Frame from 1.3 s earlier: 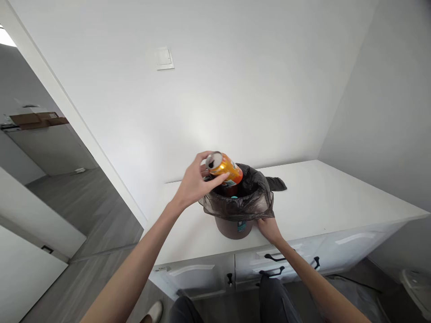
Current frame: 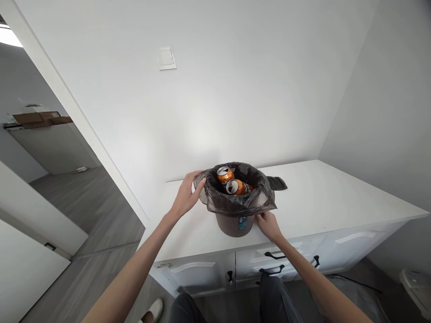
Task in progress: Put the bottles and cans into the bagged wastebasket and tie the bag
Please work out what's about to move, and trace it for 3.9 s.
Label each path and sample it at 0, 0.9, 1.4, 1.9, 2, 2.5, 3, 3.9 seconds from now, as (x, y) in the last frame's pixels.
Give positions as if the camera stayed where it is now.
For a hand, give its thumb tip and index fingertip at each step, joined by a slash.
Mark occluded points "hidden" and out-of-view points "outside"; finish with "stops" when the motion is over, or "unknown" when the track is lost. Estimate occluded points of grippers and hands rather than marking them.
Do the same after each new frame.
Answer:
dark translucent trash bag: (237, 200) (235, 198) (236, 180) (238, 173) (239, 173) (234, 181) stops
left hand: (205, 181)/(206, 173) (204, 175)/(203, 173) (195, 166)/(193, 163) (183, 158)/(181, 149) (182, 157)/(180, 151) (182, 173)/(177, 167) (206, 177)/(207, 170) (204, 158)/(207, 161)
right hand: (256, 211)/(257, 217) (263, 171)/(267, 165) (271, 163)/(274, 153) (300, 159)/(308, 148) (304, 165)/(312, 156) (306, 205)/(303, 195) unknown

